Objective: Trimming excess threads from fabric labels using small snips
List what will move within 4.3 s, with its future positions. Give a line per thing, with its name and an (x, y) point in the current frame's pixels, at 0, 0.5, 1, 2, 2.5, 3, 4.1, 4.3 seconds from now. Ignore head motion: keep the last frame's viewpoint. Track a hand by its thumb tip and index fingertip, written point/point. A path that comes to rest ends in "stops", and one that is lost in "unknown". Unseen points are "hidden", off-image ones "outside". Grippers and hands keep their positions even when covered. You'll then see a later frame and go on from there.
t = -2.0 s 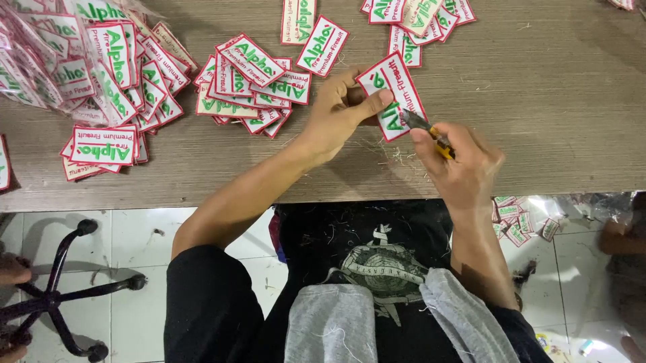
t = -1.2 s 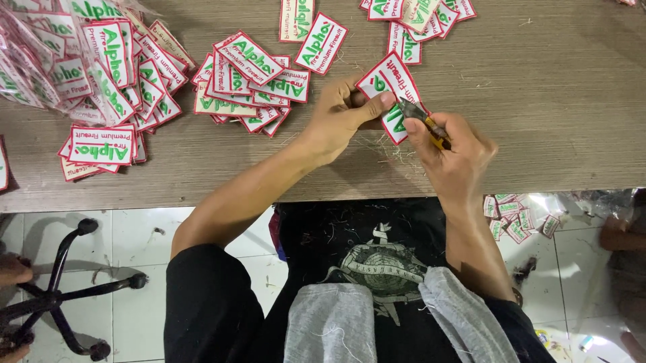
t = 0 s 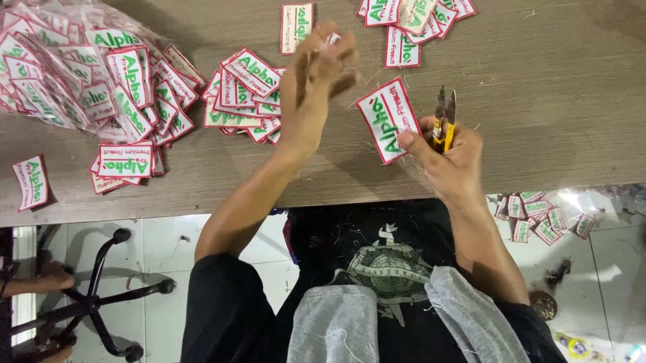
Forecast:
red-bordered Alpha fabric label: (390, 120) (385, 164) (396, 177) (401, 176) (403, 150) (407, 147) (390, 156) (384, 160)
yellow-handled thread snips: (444, 121) (436, 148) (452, 161) (445, 172) (447, 149) (438, 161) (433, 155) (428, 158)
left hand: (334, 55)/(336, 25) (389, 153)/(386, 153) (397, 158)/(398, 169) (404, 167)/(397, 164) (393, 163)/(392, 150) (403, 165)/(391, 127) (383, 157)/(368, 117) (383, 157)/(370, 115)
right hand: (402, 135)/(410, 129) (427, 154)/(429, 160) (442, 161)/(451, 166) (415, 169)/(427, 180) (422, 143)/(426, 166) (406, 148)/(405, 165) (408, 151)/(433, 135) (404, 157)/(428, 137)

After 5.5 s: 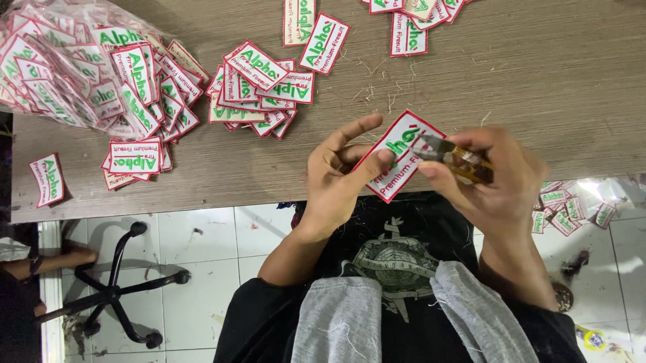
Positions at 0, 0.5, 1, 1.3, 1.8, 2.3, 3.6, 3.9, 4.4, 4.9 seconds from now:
red-bordered Alpha fabric label: (398, 155) (403, 156) (400, 161) (399, 159) (399, 157) (399, 164) (453, 138) (463, 126) (433, 123) (419, 130)
yellow-handled thread snips: (454, 158) (473, 138) (437, 164) (455, 161) (449, 164) (451, 169) (548, 135) (554, 128) (495, 123) (427, 138)
left hand: (387, 154)/(377, 118) (388, 158)/(380, 119) (393, 161)/(380, 122) (387, 157)/(376, 121) (389, 160)/(380, 125) (390, 164)/(380, 125) (433, 212)/(444, 215) (354, 143)/(367, 115) (393, 154)/(396, 141) (380, 147)/(389, 137)
right hand: (421, 167)/(457, 145) (461, 143)/(465, 131) (414, 163)/(439, 158) (429, 161)/(454, 152) (424, 163)/(460, 159) (423, 173)/(456, 159) (505, 121)/(505, 134) (515, 115)/(516, 129) (476, 123)/(495, 109) (416, 144)/(431, 121)

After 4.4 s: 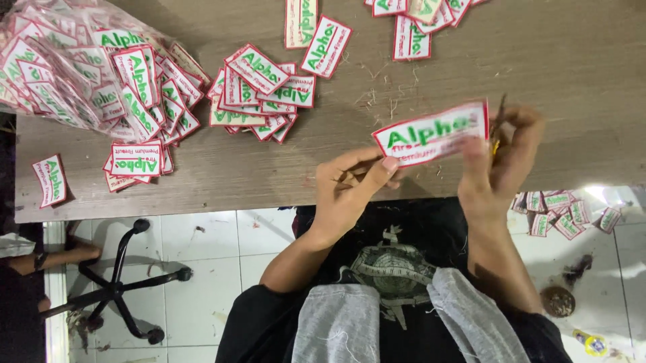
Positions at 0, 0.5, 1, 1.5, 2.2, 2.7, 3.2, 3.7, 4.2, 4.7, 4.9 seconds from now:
red-bordered Alpha fabric label: (432, 135) (418, 142) (411, 156) (400, 176) (393, 183) (395, 183) (396, 184) (398, 189) (400, 193) (402, 191) (406, 183)
yellow-handled thread snips: (496, 136) (426, 150) (432, 150) (465, 155) (444, 158) (450, 163) (444, 166) (455, 157) (441, 173) stops
left hand: (391, 166)/(395, 152) (378, 158)/(388, 147) (383, 165)/(392, 155) (389, 165)/(389, 155) (388, 165)/(384, 130) (390, 166)/(384, 129) (392, 167)/(393, 139) (396, 169)/(399, 159) (394, 171)/(405, 163) (390, 169)/(402, 160) (393, 169)/(401, 154)
right hand: (476, 136)/(496, 121) (414, 156)/(430, 133) (423, 153)/(434, 135) (454, 164)/(460, 143) (426, 157)/(450, 157) (429, 161)/(453, 158) (425, 168)/(446, 163) (435, 171)/(457, 145) (420, 170)/(440, 166) (420, 172)/(450, 167) (417, 170)/(448, 164)

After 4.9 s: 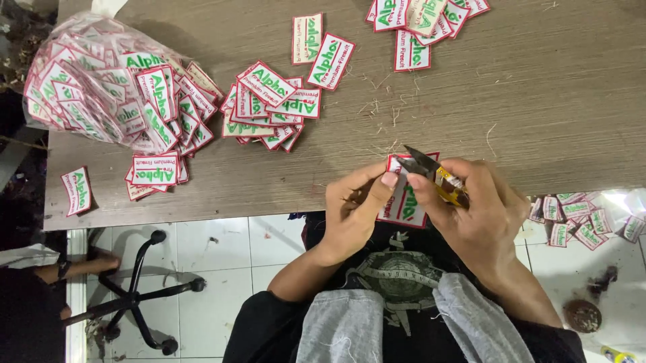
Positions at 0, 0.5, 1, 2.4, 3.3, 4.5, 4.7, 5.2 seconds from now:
red-bordered Alpha fabric label: (406, 190) (403, 184) (405, 187) (357, 173) (365, 169) (368, 60) stops
yellow-handled thread snips: (439, 175) (423, 179) (425, 178) (426, 167) (430, 182) (423, 49) (412, 50) (410, 53)
left hand: (392, 176)/(400, 161) (385, 169)/(390, 161) (391, 178)/(394, 163) (393, 180)/(393, 178) (396, 183)/(394, 179) (362, 75)/(362, 68) (355, 70)/(354, 66) (363, 68)/(365, 62)
right hand: (415, 177)/(446, 171) (402, 180)/(430, 174) (406, 178)/(428, 181) (409, 176)/(428, 150) (413, 184)/(433, 179) (396, 53)/(401, 70) (387, 55)/(394, 70) (392, 62)/(398, 39)

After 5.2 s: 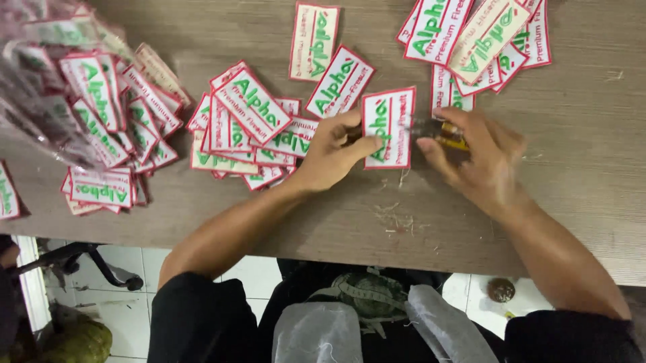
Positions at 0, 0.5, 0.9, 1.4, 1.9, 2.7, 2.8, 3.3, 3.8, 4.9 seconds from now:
red-bordered Alpha fabric label: (389, 128) (388, 120) (391, 131) (391, 131) (392, 118) (394, 110) (395, 111) (387, 111) stops
yellow-handled thread snips: (444, 133) (437, 119) (433, 131) (436, 136) (442, 132) (432, 128) (433, 127) (426, 130) (432, 134) (422, 137)
left hand: (384, 139)/(387, 131) (379, 129)/(389, 115) (388, 138)/(374, 148) (387, 137)/(382, 143) (381, 127)/(386, 134) (371, 120)/(385, 103) (371, 121)/(382, 104) (380, 131)/(388, 126) (385, 137)/(386, 136) (381, 136)/(377, 103)
right hand: (420, 136)/(434, 108) (417, 124)/(437, 108) (414, 134)/(432, 124) (412, 145)/(431, 128) (424, 140)/(438, 119) (412, 134)/(437, 119) (411, 131)/(438, 119) (405, 135)/(433, 124) (409, 142)/(439, 124) (404, 141)/(425, 131)

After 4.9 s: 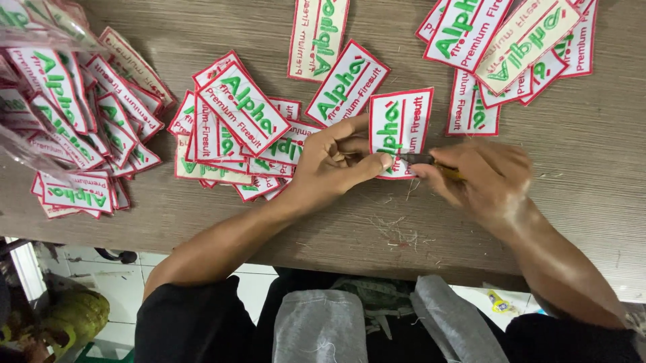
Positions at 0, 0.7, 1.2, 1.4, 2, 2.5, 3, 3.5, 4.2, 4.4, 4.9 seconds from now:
red-bordered Alpha fabric label: (399, 133) (395, 131) (395, 118) (419, 143) (440, 153) (435, 193) (429, 193) (427, 179) (422, 174) (423, 176) (427, 190)
yellow-handled thread snips: (434, 164) (480, 165) (499, 170) (502, 169) (491, 148) (494, 223) (489, 226) (468, 191) (460, 174) (465, 168) (577, 149)
left hand: (388, 160)/(386, 116) (385, 160)/(383, 143) (385, 143)/(388, 114) (401, 163)/(405, 142) (434, 172)/(434, 160) (420, 196)/(417, 213) (423, 198)/(412, 142) (420, 182)/(419, 162) (413, 174)/(415, 152) (417, 174)/(423, 143) (423, 185)/(425, 165)
right hand: (414, 167)/(439, 157) (446, 176)/(471, 151) (467, 170)/(485, 169) (479, 153)/(468, 165) (462, 145)/(466, 153) (455, 198)/(452, 203) (451, 203)/(445, 211) (451, 190)/(471, 176) (439, 170)/(452, 166) (448, 161)/(451, 163) (561, 131)/(532, 120)

